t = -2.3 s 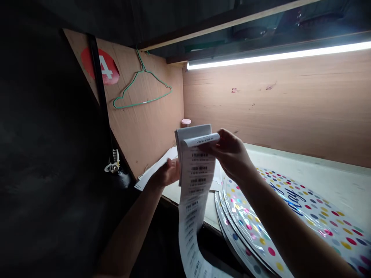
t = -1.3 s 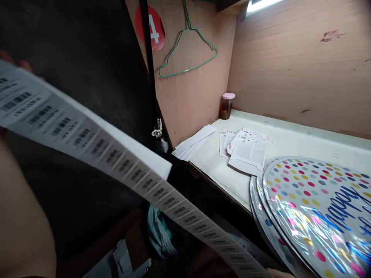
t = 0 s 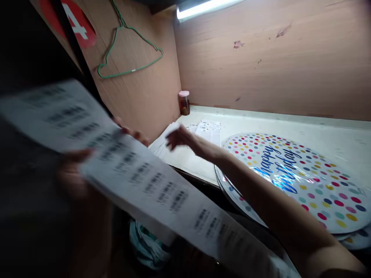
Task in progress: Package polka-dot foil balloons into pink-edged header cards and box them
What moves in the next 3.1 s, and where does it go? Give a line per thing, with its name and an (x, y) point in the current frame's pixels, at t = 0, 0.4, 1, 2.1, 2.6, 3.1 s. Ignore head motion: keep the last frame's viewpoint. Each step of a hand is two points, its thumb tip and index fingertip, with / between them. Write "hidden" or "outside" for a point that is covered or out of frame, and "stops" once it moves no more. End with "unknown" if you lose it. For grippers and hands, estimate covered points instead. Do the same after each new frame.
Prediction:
folded strip of barcode labels: hidden (84, 224) (87, 147) (35, 176) (44, 176) (148, 175)
right hand: (176, 133)/(167, 149) (264, 268)/(252, 259) (84, 87)/(83, 78) (167, 214)/(164, 207) (202, 182)/(204, 188) (171, 152)/(176, 158)

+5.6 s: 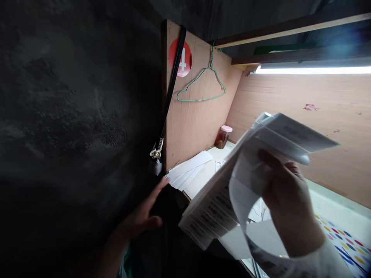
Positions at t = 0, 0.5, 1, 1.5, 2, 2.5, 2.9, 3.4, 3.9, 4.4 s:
folded strip of barcode labels: (241, 185) (209, 158) (208, 159) (206, 161) (210, 168) (213, 165) stops
stack of pink-edged header cards: (258, 208) (258, 208) (258, 208) (258, 208) (258, 208) (258, 208) (258, 208) (258, 208) (253, 179) (251, 182)
left hand: (158, 210)/(162, 176) (202, 165)/(201, 165) (200, 167)/(200, 167) (202, 168)/(202, 168) (205, 173)/(209, 166) (203, 186)/(205, 179) (203, 186)/(204, 179) (204, 182)/(204, 179) (207, 187)/(206, 181) (208, 194)/(206, 183)

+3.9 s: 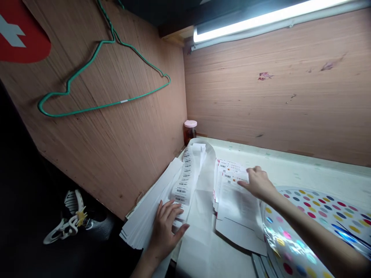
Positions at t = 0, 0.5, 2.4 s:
folded strip of barcode labels: (185, 181) (187, 182) (197, 176)
stack of pink-edged header cards: (238, 202) (233, 204) (185, 186)
left hand: (186, 224)/(183, 214) (191, 232)/(185, 214) (176, 202)/(176, 208)
right hand: (236, 180)/(242, 173) (226, 177)/(231, 180) (225, 178)/(226, 178)

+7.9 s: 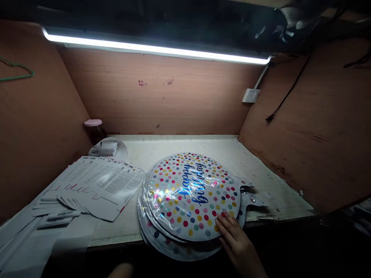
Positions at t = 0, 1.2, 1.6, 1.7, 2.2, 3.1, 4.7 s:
polka-dot happy birthday foil balloon: (192, 193) (191, 188) (187, 187) (188, 187) (176, 185) (179, 194) (179, 198)
right hand: (225, 236)/(215, 222) (228, 175)/(232, 181) (245, 189)/(244, 188) (246, 196)/(245, 196) (213, 226)/(201, 215) (199, 238)/(199, 244) (180, 267)/(180, 262)

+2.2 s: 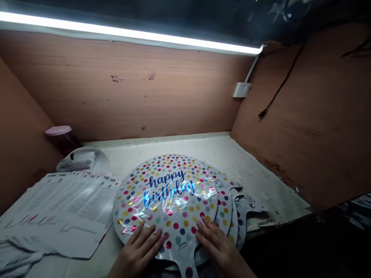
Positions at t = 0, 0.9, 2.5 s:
polka-dot happy birthday foil balloon: (167, 199) (171, 211) (170, 218)
left hand: (153, 249)/(165, 238) outside/(157, 277) unknown
right hand: (212, 245)/(198, 234) (196, 268)/(197, 274) outside

